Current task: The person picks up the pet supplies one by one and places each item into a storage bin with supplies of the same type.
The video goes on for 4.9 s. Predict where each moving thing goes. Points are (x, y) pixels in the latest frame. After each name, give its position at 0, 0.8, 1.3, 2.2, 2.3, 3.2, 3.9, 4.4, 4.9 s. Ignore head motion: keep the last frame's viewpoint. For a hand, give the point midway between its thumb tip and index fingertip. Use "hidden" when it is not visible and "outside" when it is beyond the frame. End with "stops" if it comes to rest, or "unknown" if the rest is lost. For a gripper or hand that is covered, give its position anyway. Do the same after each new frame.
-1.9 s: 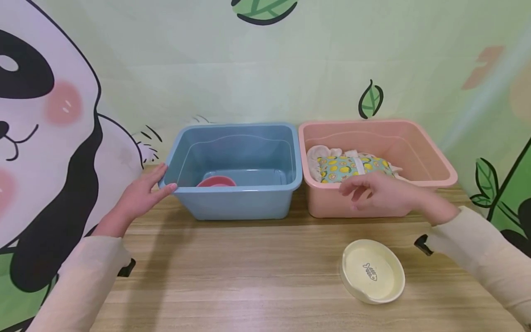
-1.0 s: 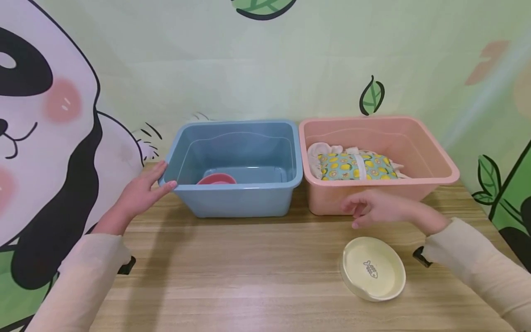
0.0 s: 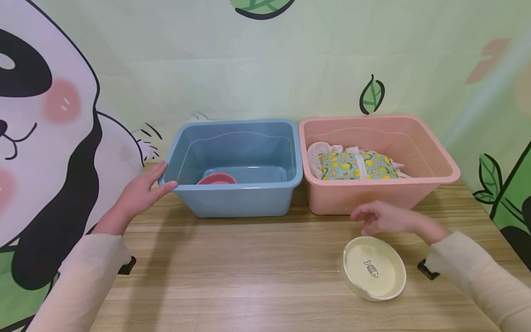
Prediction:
right hand: (346, 223) (354, 229) (357, 233) (360, 238) stops

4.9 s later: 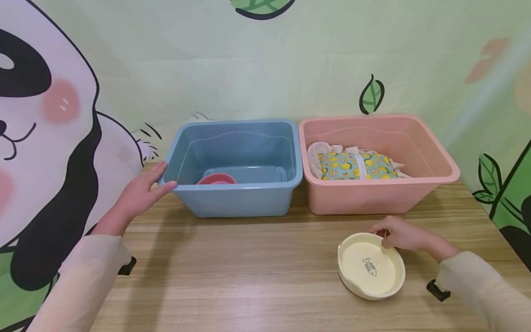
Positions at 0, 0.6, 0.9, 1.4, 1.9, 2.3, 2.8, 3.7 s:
cream cat-shaped pet bowl: (371, 266) (370, 261) (369, 259) (369, 256) (367, 248) (365, 243) (364, 230) hidden
right hand: (363, 236) (361, 231) (361, 228) (359, 224) (356, 216) (355, 211) (354, 198) unknown

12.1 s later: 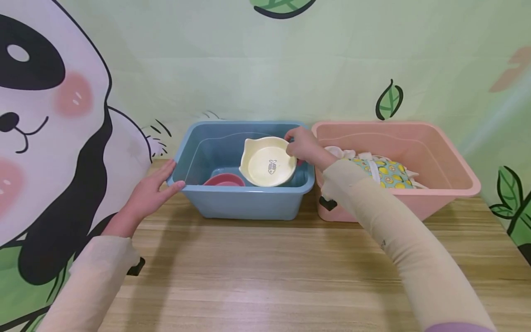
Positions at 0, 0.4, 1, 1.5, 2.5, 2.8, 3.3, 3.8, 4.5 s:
right hand: (284, 149) (282, 149) (281, 150) (280, 151) (275, 151) (274, 151) (272, 148) (270, 143) unknown

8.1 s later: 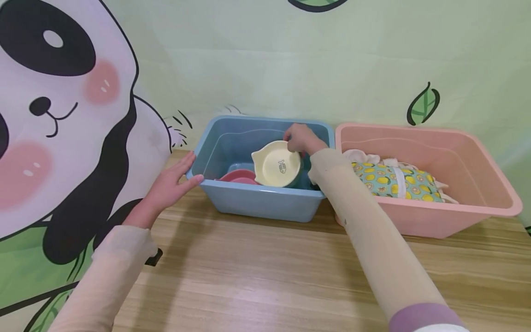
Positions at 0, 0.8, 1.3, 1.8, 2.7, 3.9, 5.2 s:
cream cat-shaped pet bowl: (277, 164) (279, 169) (282, 170) (282, 172) (282, 174) (283, 177) (285, 180)
right hand: (283, 148) (282, 152) (283, 154) (284, 156) (286, 156) (289, 162) (286, 164)

